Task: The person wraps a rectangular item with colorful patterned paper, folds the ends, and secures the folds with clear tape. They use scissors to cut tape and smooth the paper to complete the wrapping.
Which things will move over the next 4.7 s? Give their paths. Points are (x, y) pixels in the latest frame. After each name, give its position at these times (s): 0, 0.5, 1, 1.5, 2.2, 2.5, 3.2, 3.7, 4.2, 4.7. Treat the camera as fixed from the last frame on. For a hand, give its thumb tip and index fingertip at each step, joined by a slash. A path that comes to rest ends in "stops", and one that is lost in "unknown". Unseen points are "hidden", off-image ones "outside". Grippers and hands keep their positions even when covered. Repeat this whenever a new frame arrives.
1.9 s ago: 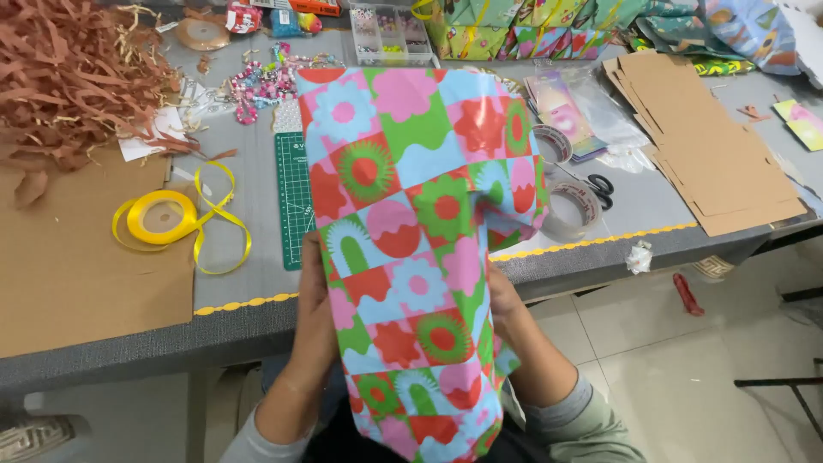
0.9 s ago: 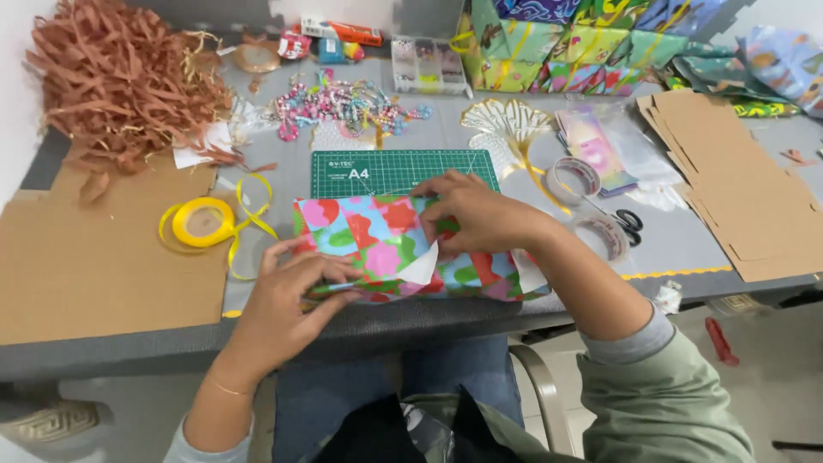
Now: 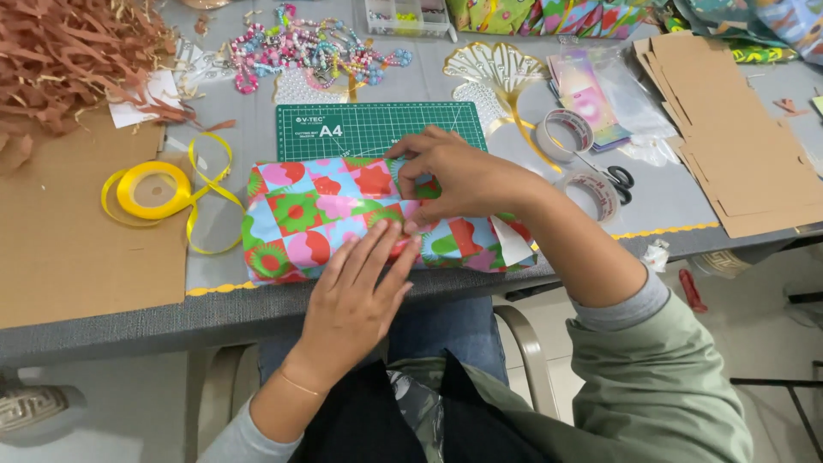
package in colorful floral wrapping paper: (379, 219) (389, 221) (388, 218) (400, 217) (388, 201) stops
larger clear tape roll: (588, 199) (588, 199) (588, 199) (588, 199) (588, 199) (587, 210) (570, 368) (508, 369) (474, 348) (471, 343)
left hand: (407, 277)/(418, 238) (411, 278)/(418, 240) (407, 268)/(421, 239) (376, 264)/(375, 220) (417, 241)/(419, 209) (424, 244)/(425, 203) (547, 391)/(565, 335) (508, 399)/(488, 376) (474, 364)/(462, 369) (463, 360)/(464, 356)
right hand: (415, 226)/(422, 212) (523, 235)/(535, 218) (536, 217)/(561, 199) (411, 262)/(417, 222) (592, 235)/(599, 208) (589, 238)/(590, 229) (588, 396)/(569, 374) (529, 399)/(511, 381) (496, 370)/(483, 358) (504, 358)/(481, 344)

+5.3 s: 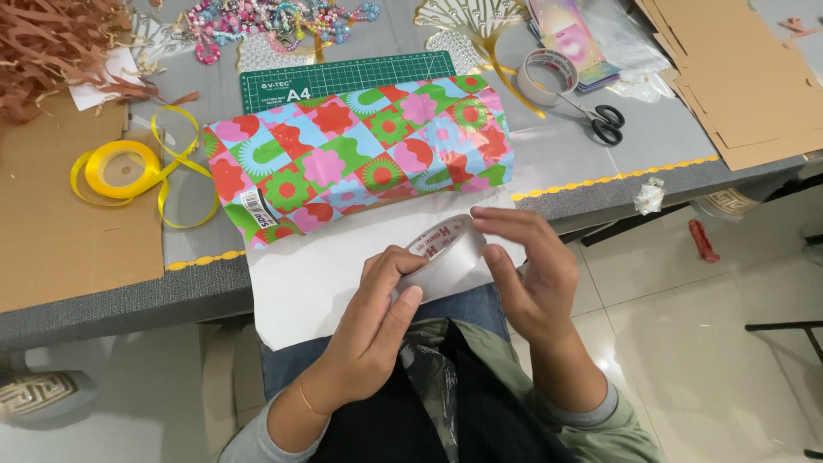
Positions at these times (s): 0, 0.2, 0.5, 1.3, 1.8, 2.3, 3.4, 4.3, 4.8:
larger clear tape roll: (441, 258) (433, 250) (450, 270) (452, 268) (425, 256) (422, 259) (418, 262) (444, 260) (460, 248)
left hand: (413, 290)/(434, 275) (413, 293)/(431, 277) (409, 302)/(439, 282) (437, 299)/(455, 296) (447, 300)/(443, 281) (449, 307)/(445, 287) (445, 306)/(442, 286) (468, 294)/(465, 278) (457, 287)/(470, 272)
right hand: (489, 244)/(479, 228) (467, 288)/(457, 263) (479, 271)/(487, 264) (490, 249)/(484, 246) (466, 285)/(469, 279) (468, 291)/(473, 281) (471, 288)/(468, 278) (495, 273)/(493, 269) (495, 274)/(498, 269)

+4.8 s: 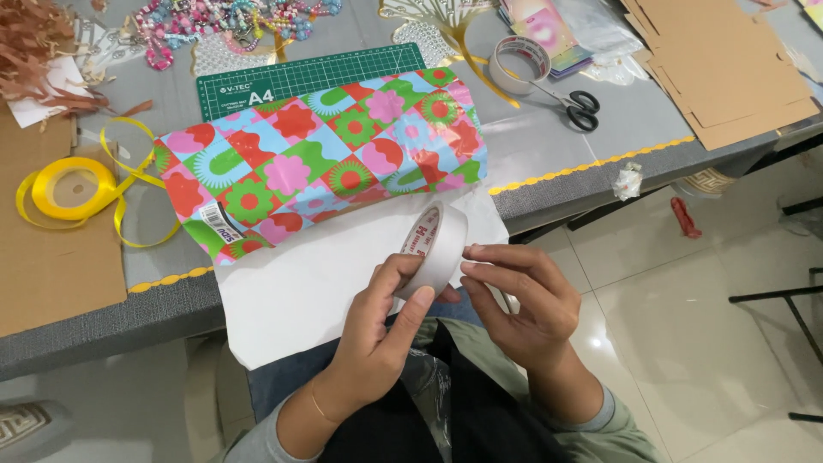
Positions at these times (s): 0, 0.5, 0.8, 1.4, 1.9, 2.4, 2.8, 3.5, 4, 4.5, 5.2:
larger clear tape roll: (431, 251) (413, 249) (409, 252) (408, 256) (408, 259) (420, 253) (425, 251) (435, 245) (440, 252) (457, 244) (462, 245)
left hand: (428, 292)/(443, 275) (439, 304)/(429, 286) (439, 304)/(430, 290) (442, 306)/(431, 295) (442, 310)/(430, 302) (454, 306)/(440, 296) (459, 303)/(444, 293) (476, 293)/(464, 282) (490, 296)/(477, 282) (492, 297)/(489, 275) (506, 291)/(500, 276)
right hand: (468, 275)/(470, 270) (452, 286)/(462, 282) (455, 287)/(457, 286) (455, 292)/(459, 290) (458, 299)/(462, 292) (457, 291)/(478, 281) (471, 288)/(479, 286) (480, 281)/(493, 279) (497, 273)/(502, 271) (518, 278)/(516, 275) (528, 265)/(525, 266)

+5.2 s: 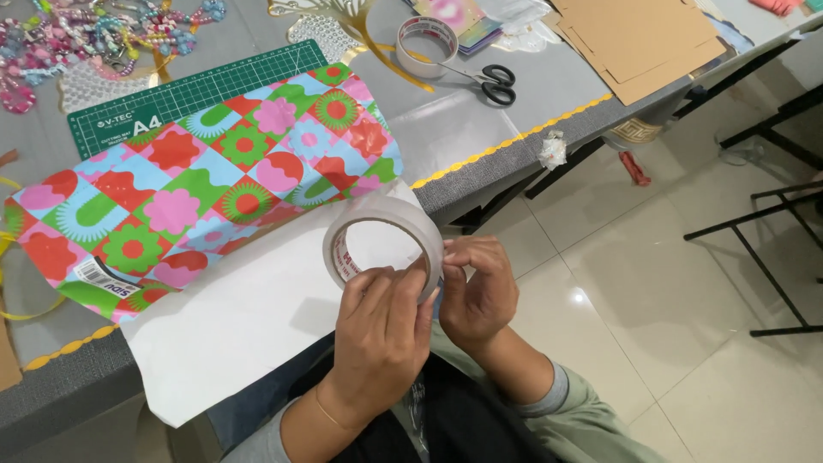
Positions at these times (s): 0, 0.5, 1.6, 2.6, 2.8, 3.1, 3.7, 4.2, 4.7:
larger clear tape roll: (382, 252) (396, 239) (460, 214) (461, 185) (461, 185) (467, 189) (468, 189) (467, 181) (463, 181)
black-handled scissors: (485, 82) (485, 82) (485, 82) (532, 172) (526, 172) (522, 172) (524, 168) (535, 139) (496, 120)
left hand: (432, 292)/(425, 277) (440, 279)/(432, 254) (462, 223)/(469, 205) (471, 180)/(466, 149) (473, 182)/(470, 150) (478, 187)/(475, 152) (480, 191)/(476, 155) (478, 193)/(464, 124) (473, 196)/(438, 125)
right hand: (453, 260)/(452, 261) (461, 256)/(454, 264) (527, 194)/(511, 160) (534, 204)/(527, 154) (531, 206)/(521, 156) (530, 202)/(522, 159) (537, 182)/(522, 159) (533, 168)/(529, 121) (530, 128)/(511, 134)

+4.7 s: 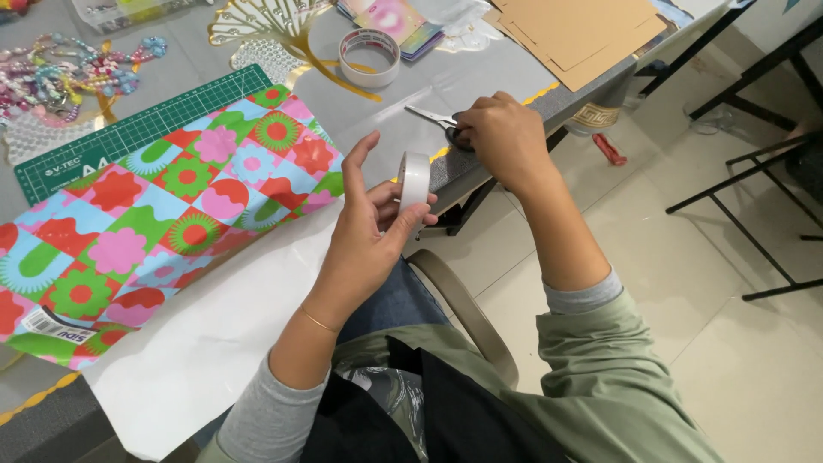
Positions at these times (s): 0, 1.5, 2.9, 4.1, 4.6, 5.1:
package in colorful floral wrapping paper: (165, 226) (183, 234) (182, 244) (168, 243) stops
larger clear tape roll: (413, 192) (411, 155) stops
black-handled scissors: (449, 126) (453, 143) stops
left hand: (424, 205)/(382, 140) (147, 438)/(110, 405) (9, 319)/outside (211, 276)/(97, 240) (209, 274)/(104, 233) (212, 275)/(117, 236)
right hand: (485, 129)/(468, 136) (371, 265)/(351, 273) (178, 215)/(203, 210) (136, 201)/(97, 188) (110, 219)/(79, 219) (161, 212)/(161, 211)

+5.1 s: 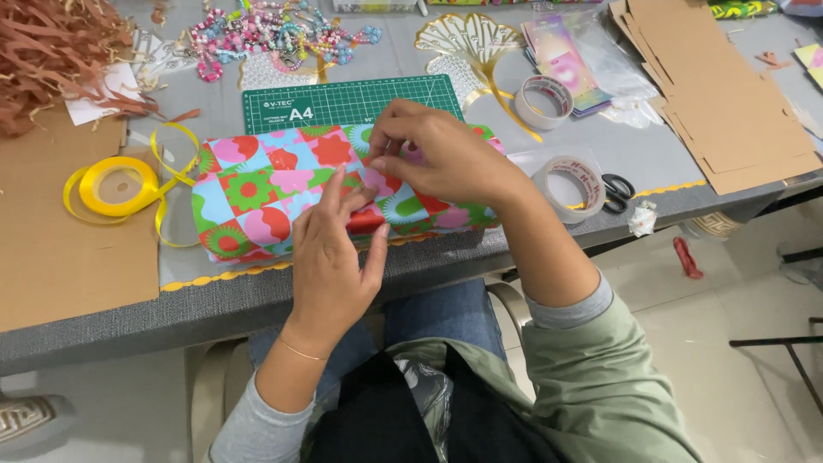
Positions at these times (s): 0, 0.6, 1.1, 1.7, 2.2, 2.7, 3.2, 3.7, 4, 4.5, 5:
package in colorful floral wrapping paper: (347, 190) (346, 190) (345, 193) (356, 203) (357, 204) (354, 191) (352, 182) (350, 190) (356, 189) (350, 181) (345, 181)
left hand: (384, 229)/(342, 169) (385, 227)/(362, 185) (384, 230)/(375, 199) (287, 233)/(308, 189) (331, 287)/(314, 230) (347, 290)/(330, 236) (354, 265)/(337, 232) (356, 286)/(341, 223) (394, 333)/(360, 228) (386, 322)/(375, 259) (401, 328)/(416, 272)
right hand: (377, 162)/(377, 162) (372, 169)/(378, 165) (367, 174)/(376, 106) (443, 206)/(427, 209) (432, 262)/(420, 207) (418, 256)/(422, 214) (401, 252)/(418, 215) (417, 347)/(432, 294) (399, 326)/(404, 315) (391, 327)/(386, 313) (391, 320)/(390, 317)

